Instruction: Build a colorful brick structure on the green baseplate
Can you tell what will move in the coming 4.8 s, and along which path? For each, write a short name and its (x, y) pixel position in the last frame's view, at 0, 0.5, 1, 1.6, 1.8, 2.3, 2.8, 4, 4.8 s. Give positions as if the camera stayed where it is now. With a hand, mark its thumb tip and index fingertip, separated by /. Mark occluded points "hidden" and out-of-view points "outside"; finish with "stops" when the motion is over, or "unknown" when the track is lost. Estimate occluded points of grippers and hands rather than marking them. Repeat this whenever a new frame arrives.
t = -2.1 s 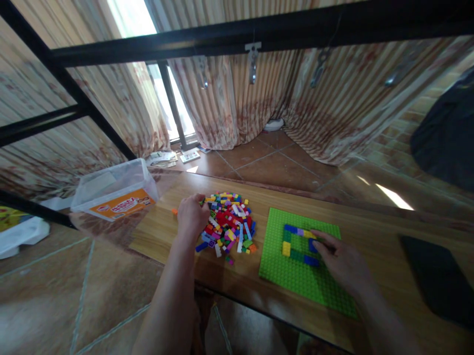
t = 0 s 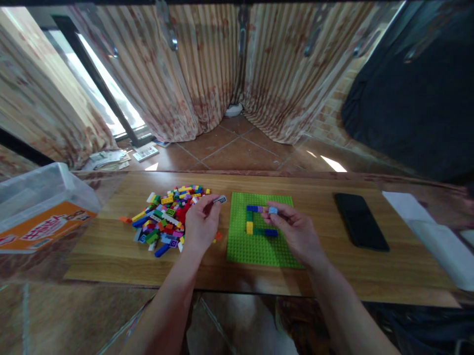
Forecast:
small light blue brick: (273, 210) (282, 220) (277, 224) (274, 225) stops
gray brick: (220, 200) hidden hidden (195, 202) stops
left hand: (219, 203)/(221, 198) (199, 203)/(201, 200) (219, 204)/(222, 200) (262, 235)/(269, 216) (265, 236)/(270, 216) (267, 237)/(271, 217) (269, 238)/(273, 217) (269, 240)/(274, 224) (267, 242)/(274, 230)
right hand: (270, 214)/(267, 204) (279, 225)/(274, 219) (276, 228)/(273, 225) (275, 229)/(271, 226) (275, 230)/(271, 225) (276, 225)/(270, 225) (276, 223)/(270, 226) (277, 224)/(276, 224) (277, 225)/(274, 222)

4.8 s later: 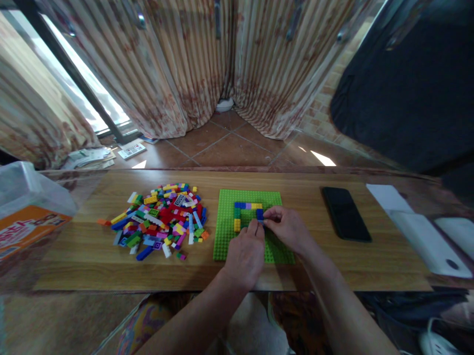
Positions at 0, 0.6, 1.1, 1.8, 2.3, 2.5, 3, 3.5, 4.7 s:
left hand: (255, 240)/(262, 227) (238, 221)/(245, 211) (238, 227)/(238, 210) (245, 234)/(246, 214) (247, 236)/(247, 216) (247, 235)/(246, 216) (247, 235)/(247, 216) (230, 225)/(236, 211) (190, 203)/(198, 197)
right hand: (265, 222)/(262, 218) (274, 212)/(271, 212) (263, 216)/(260, 208) (262, 217)/(261, 210) (262, 217)/(260, 211) (262, 217)/(261, 210) (262, 217)/(260, 211) (270, 208)/(267, 203) (230, 205)/(239, 191)

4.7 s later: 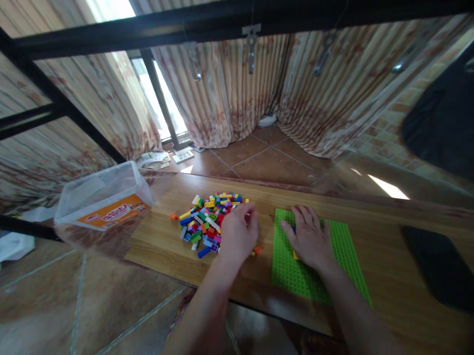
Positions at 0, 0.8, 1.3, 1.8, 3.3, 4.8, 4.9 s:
gray brick: (237, 209) (237, 209) (237, 209) (237, 209) (290, 231) (287, 233) (287, 234)
yellow rectangular brick: (210, 204) (243, 212) (273, 218) (293, 239) (317, 239) (308, 239) (308, 238)
left hand: (252, 213)/(257, 208) (209, 203)/(208, 203) (274, 220)/(276, 219) (296, 236)/(296, 232) (289, 230)/(293, 230) (290, 239)/(293, 228) (289, 239)/(293, 229)
right hand: (284, 221)/(292, 208) (300, 215)/(296, 213) (321, 218)/(317, 211) (296, 249)/(288, 229) (319, 241)/(313, 235) (307, 243)/(305, 235) (309, 243)/(306, 234)

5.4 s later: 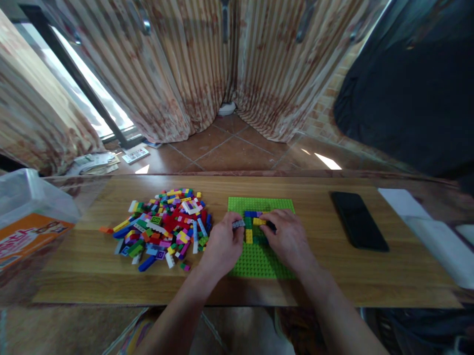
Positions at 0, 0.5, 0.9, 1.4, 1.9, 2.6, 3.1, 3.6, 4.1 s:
gray brick: (238, 224) (240, 224) (240, 225) (238, 225) (238, 225) (245, 223) (272, 217) (268, 221) (268, 223)
left hand: (239, 229)/(243, 225) (240, 229)/(245, 226) (241, 228)/(246, 226) (241, 227)/(246, 224) (241, 228)/(245, 225) (245, 226)/(251, 218) (249, 223)/(254, 209) (249, 230)/(256, 218) (249, 230)/(255, 218)
right hand: (262, 225)/(259, 221) (267, 223)/(262, 218) (267, 223)/(263, 218) (266, 223)/(262, 219) (260, 223)/(257, 220) (266, 220)/(262, 214) (272, 221)/(270, 215) (267, 225)/(265, 220) (268, 229)/(264, 217)

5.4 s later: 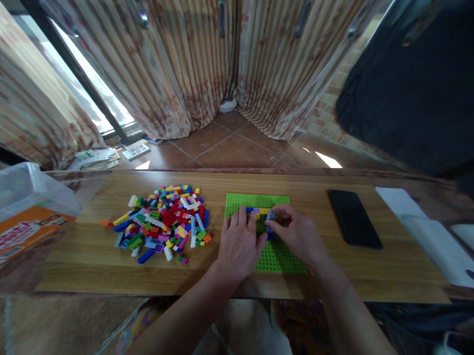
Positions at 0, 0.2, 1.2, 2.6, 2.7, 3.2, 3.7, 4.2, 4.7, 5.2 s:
left hand: (264, 233)/(254, 213) (264, 237)/(254, 214) (265, 236)/(262, 217) (265, 238)/(264, 219) (265, 238)/(265, 220) (265, 237)/(265, 220) (265, 239)/(265, 218) (244, 226)/(247, 210) (257, 235)/(265, 226) (257, 235)/(265, 226)

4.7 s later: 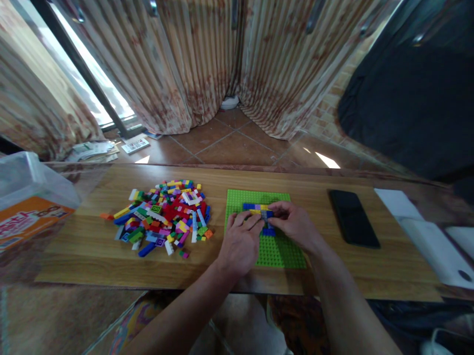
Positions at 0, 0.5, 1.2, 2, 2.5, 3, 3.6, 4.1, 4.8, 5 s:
red brick: hidden hidden hidden hidden hidden hidden hidden (219, 212) (282, 205) (284, 205)
left hand: (258, 232)/(266, 224) (258, 232)/(266, 223) (259, 233)/(267, 223) (256, 232)/(267, 224) (241, 224)/(249, 212) (184, 201)/(191, 192) (167, 213)/(171, 212) (224, 216)/(226, 208) (246, 219)/(248, 212) (244, 219)/(247, 213)
right hand: (267, 219)/(266, 211) (268, 219)/(267, 211) (267, 216)/(263, 211) (265, 218)/(259, 213) (272, 208)/(268, 205) (266, 210)/(266, 207) (266, 209)/(266, 206) (254, 213)/(249, 205) (280, 211)/(278, 202) (285, 209)/(282, 202)

